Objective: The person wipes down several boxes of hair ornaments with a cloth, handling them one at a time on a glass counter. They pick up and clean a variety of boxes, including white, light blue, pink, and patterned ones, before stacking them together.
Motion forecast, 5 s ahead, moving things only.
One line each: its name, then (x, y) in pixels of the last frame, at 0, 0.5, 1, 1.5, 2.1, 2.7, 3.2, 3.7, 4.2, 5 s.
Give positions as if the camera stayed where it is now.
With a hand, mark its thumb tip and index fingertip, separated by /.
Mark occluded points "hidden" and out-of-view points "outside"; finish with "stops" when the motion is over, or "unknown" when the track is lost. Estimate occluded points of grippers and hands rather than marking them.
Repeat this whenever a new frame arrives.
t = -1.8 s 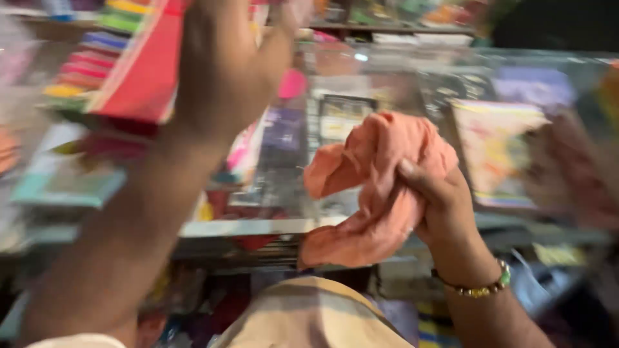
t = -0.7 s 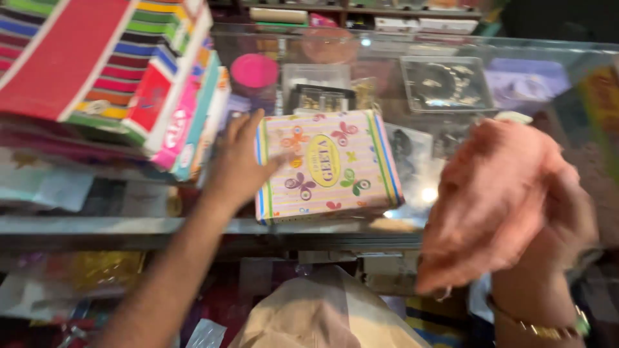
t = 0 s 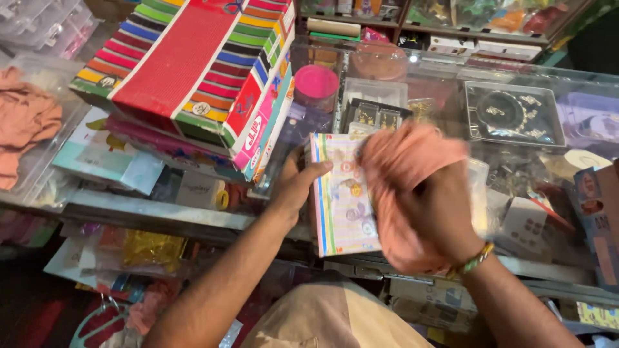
peach cleaning cloth: (406, 184) (408, 147) (427, 139) (483, 176) (454, 236) (394, 213) (384, 243) (452, 244) (510, 147) (444, 148)
butterfly-patterned Geeta box: (372, 193) (363, 185) (369, 188) (401, 176) (361, 155) (376, 124) (379, 99) (429, 118) (400, 104) (430, 174)
left hand: (328, 163)/(314, 142) (326, 177)/(298, 131) (349, 204)/(301, 141) (351, 204)/(313, 141) (307, 160)/(304, 132) (323, 144)/(331, 131) (330, 138)/(348, 127) (322, 157)/(333, 132) (358, 119)/(367, 109) (390, 164)/(375, 116)
right hand: (398, 179)/(403, 158) (422, 142)/(428, 129) (433, 157)/(437, 134) (520, 107)/(504, 102) (478, 194)/(462, 185) (400, 220)/(393, 203) (405, 227)/(396, 201) (479, 165)/(485, 108) (510, 141)/(514, 127) (430, 146)/(446, 101)

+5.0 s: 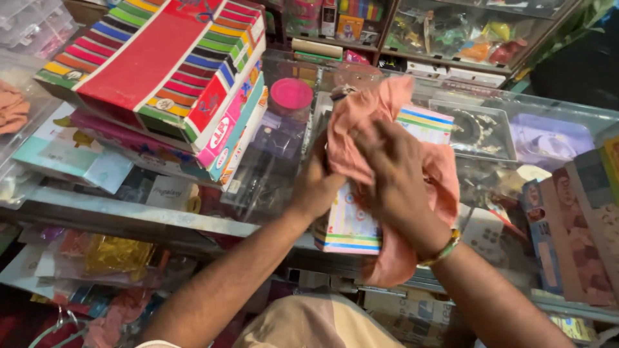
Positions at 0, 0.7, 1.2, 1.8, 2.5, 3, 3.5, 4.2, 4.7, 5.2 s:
peach cleaning cloth: (392, 155) (433, 176) (389, 198) (420, 203) (424, 214) (399, 215) (392, 185) (361, 197) (396, 151) (436, 176)
butterfly-patterned Geeta box: (382, 179) (370, 174) (364, 117) (375, 145) (372, 152) (338, 149) (334, 161) (350, 175) (369, 213) (361, 219)
left hand: (348, 169)/(336, 126) (336, 178)/(310, 117) (331, 118)/(309, 90) (372, 154)/(361, 118) (357, 136)/(324, 119) (310, 125)/(300, 138) (299, 142)/(296, 141) (311, 162)/(308, 148) (331, 176)/(328, 159) (335, 190)/(330, 135)
right hand: (382, 153)/(390, 112) (440, 97)/(424, 89) (370, 228)/(359, 193) (414, 182)/(417, 171) (428, 160)/(428, 153) (384, 145)/(384, 151) (368, 184)/(371, 161) (351, 214)/(339, 179) (345, 169)/(333, 133) (439, 141)/(445, 121)

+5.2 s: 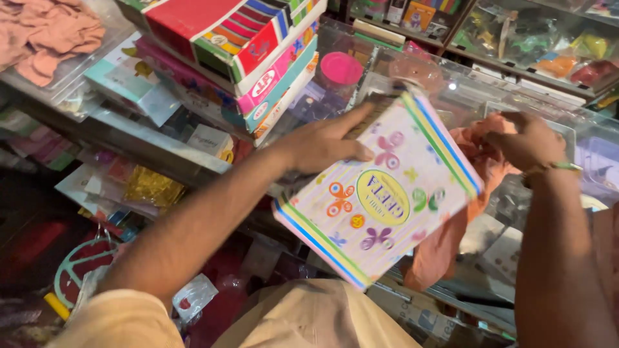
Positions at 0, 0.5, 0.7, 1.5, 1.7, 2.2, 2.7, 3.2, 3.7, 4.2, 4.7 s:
peach cleaning cloth: (474, 174) (486, 173) (486, 173) (486, 173) (486, 173) (486, 173) (486, 173) (486, 173) (565, 148) outside (491, 140)
butterfly-patterned Geeta box: (382, 191) (375, 193) (339, 112) (326, 104) stops
blue floral Namrata box: hidden hidden hidden hidden hidden outside hidden (377, 198) (426, 212) (431, 197) (430, 194)
left hand: (363, 160)/(370, 106) (364, 168)/(390, 113) (330, 198)/(354, 141) (373, 206)/(398, 169) (470, 260)/(516, 220) unknown
right hand: (486, 138)/(499, 118) (452, 184)/(442, 166) (390, 161)/(387, 154) (461, 234)/(520, 219) (539, 298)/(608, 288) unknown

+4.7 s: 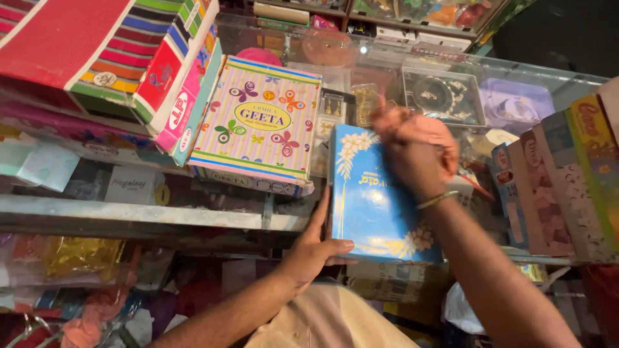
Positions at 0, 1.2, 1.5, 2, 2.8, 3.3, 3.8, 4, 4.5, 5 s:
peach cleaning cloth: (421, 135) (425, 136) (427, 226) (440, 218) (498, 184) (520, 197) (481, 192) (415, 260) (396, 256) (385, 240)
blue floral Namrata box: (385, 195) (400, 207) (398, 210) (395, 226) (441, 119) (442, 141) (402, 141) (381, 144) (345, 143) (324, 141)
left hand: (345, 245)/(328, 192) (347, 240)/(335, 196) (343, 241)/(334, 199) (348, 219)/(350, 215) (404, 149)/(393, 136) (412, 178)/(392, 163) (390, 191)/(361, 174) (379, 193)/(347, 174) (365, 206)/(331, 176) (289, 223)/(310, 187)
right hand: (366, 161)/(365, 133) (425, 154)/(426, 142) (410, 271)/(416, 249) (414, 207)/(409, 195) (448, 196)/(485, 180) (464, 210)/(499, 182) (448, 194)/(463, 170) (404, 261)/(398, 238) (401, 200)/(439, 144) (399, 198)/(414, 166)

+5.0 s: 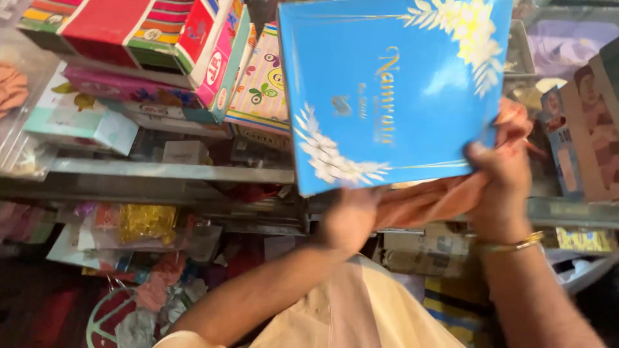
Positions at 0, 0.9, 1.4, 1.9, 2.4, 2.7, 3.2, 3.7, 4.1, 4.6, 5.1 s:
peach cleaning cloth: (459, 189) (546, 142) (587, 133) (558, 107) (472, 184) (537, 138) (525, 144) (580, 128) (580, 128) (525, 137) (426, 134)
blue floral Namrata box: (395, 89) (442, 116) (481, 110) (453, 107) (451, 69) (464, 88) (461, 70) (473, 104) (478, 66) (453, 112) (481, 134)
left hand: (354, 181)/(369, 150) (411, 187)/(394, 153) (448, 208)/(446, 180) (417, 136)/(412, 119) (431, 103)/(410, 94) (457, 131)/(425, 113) (461, 123)/(434, 108) (403, 120)/(402, 96) (437, 106)/(399, 96) (432, 140)/(415, 132) (430, 167)/(418, 143)
right hand: (470, 150)/(485, 116) (515, 134)/(533, 116) (542, 142)/(565, 104) (548, 104)/(538, 81) (475, 189)/(476, 161) (550, 114)/(546, 111) (540, 109)/(536, 84) (582, 90)/(566, 81) (557, 132)/(531, 108) (517, 132)/(500, 118) (416, 135)/(408, 122)

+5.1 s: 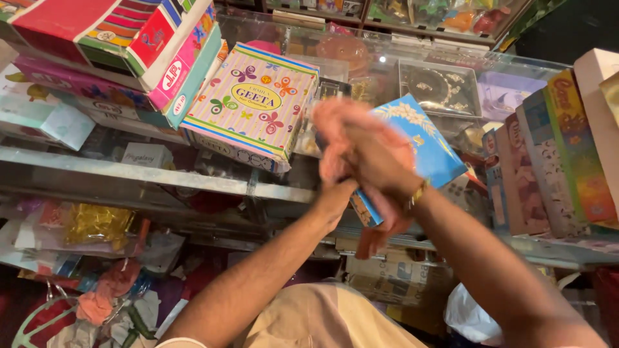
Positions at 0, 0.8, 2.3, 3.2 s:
peach cleaning cloth: (358, 150) (423, 156) (444, 170) (309, 163)
blue floral Namrata box: (406, 155) (385, 162) (370, 119) (251, 78)
left hand: (361, 181)/(354, 158) (368, 176)/(360, 155) (314, 141)/(309, 126) (239, 143)/(230, 138)
right hand: (349, 150)/(343, 138) (406, 122)/(401, 110) (466, 148)/(463, 134) (334, 124)/(328, 116)

